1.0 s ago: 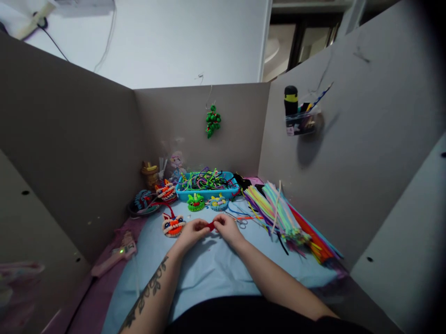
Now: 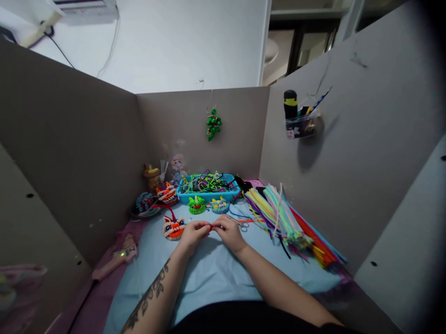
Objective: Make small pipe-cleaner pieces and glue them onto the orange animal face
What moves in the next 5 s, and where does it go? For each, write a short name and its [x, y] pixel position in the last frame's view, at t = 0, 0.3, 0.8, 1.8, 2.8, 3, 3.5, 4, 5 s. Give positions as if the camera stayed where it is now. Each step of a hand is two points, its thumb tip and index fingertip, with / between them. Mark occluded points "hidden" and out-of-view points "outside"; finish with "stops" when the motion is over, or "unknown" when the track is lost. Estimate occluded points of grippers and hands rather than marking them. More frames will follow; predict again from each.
left hand: [211, 227]/[211, 226] [212, 227]/[211, 227] [210, 225]/[211, 226] [210, 227]/[211, 229] [208, 225]/[209, 231] [210, 225]/[210, 227] [209, 227]/[210, 230] [212, 231]/[210, 235] [213, 232]/[211, 237]

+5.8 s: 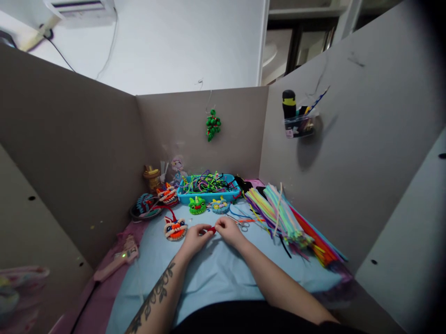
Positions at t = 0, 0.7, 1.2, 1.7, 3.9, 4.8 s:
small red pipe-cleaner piece: [213, 229] [209, 219] [208, 221] [210, 222] [201, 236] [202, 238]
pink hot glue gun: [118, 261] [118, 261] [118, 261] [118, 261] [184, 244] [186, 244]
left hand: [213, 232]/[213, 230] [208, 222]/[207, 222] [208, 224]/[207, 226] [197, 231]/[195, 225] [192, 252]/[193, 233] [193, 255]/[197, 230]
right hand: [217, 226]/[216, 230] [209, 224]/[210, 228] [210, 224]/[211, 229] [212, 223]/[213, 228] [203, 239]/[202, 238] [204, 241]/[203, 240]

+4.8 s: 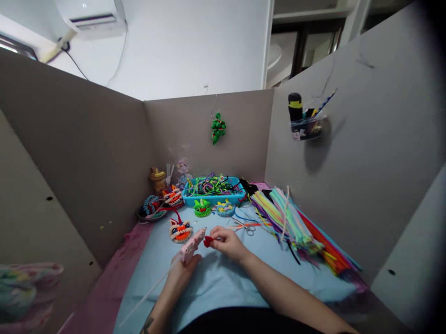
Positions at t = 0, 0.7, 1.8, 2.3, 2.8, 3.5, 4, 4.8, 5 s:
small red pipe-cleaner piece: [208, 241] [205, 248] [194, 232] [147, 234] [206, 227] [210, 231] stops
pink hot glue gun: [192, 247] [192, 247] [142, 256] [109, 266] [145, 260] [194, 253] stops
left hand: [199, 258]/[202, 232] [199, 257]/[202, 233] [166, 260]/[167, 241] [122, 271]/[121, 259] unknown
right hand: [210, 244]/[209, 243] [207, 249]/[206, 249] [196, 233]/[197, 233] [147, 237]/[151, 237] [206, 230]/[208, 234] [211, 234]/[212, 236] stops

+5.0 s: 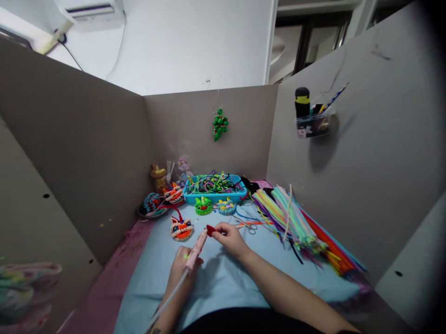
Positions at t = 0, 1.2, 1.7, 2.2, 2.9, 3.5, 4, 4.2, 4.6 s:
pink hot glue gun: [196, 251] [187, 249] [134, 257] [129, 258] [127, 268] stops
left hand: [199, 256]/[197, 259] [189, 254]/[187, 242] [133, 264]/[131, 261] [139, 258]/[128, 259] [204, 235]/[205, 234] stops

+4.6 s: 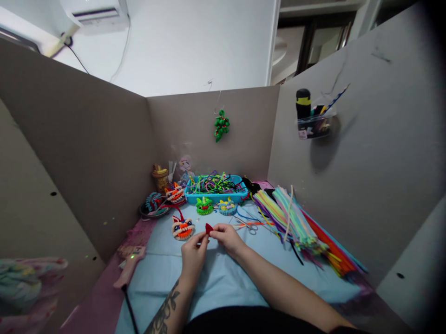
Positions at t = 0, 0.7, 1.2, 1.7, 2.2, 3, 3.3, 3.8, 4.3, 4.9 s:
small red pipe-cleaner piece: [208, 229] [208, 229] [208, 233] [211, 230] [207, 234] [213, 243] [212, 244] [211, 237] stops
left hand: [207, 237]/[209, 233] [207, 235]/[208, 233] [207, 235]/[208, 238] [209, 234]/[209, 232] [206, 233]/[205, 234] [212, 240]/[211, 243] [212, 240]/[211, 242] [210, 238]/[207, 235] stops
right hand: [209, 233]/[212, 235] [208, 233]/[210, 236] [211, 234]/[210, 234] [213, 230]/[215, 234] [211, 234]/[211, 234] [216, 237]/[216, 238] [216, 237]/[217, 239] [217, 231]/[217, 235] [237, 211]/[237, 213] [216, 232]/[214, 233]

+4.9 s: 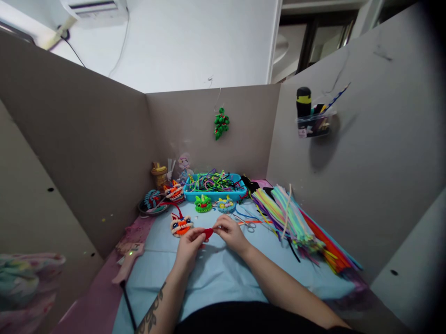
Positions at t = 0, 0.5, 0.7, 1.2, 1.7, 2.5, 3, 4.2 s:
left hand: [207, 233]/[205, 231] [208, 234]/[207, 232] [209, 235]/[207, 232] [211, 238]/[209, 231] [208, 237]/[205, 231] [208, 236]/[206, 231] [208, 236]/[205, 228] [210, 236]/[209, 243]

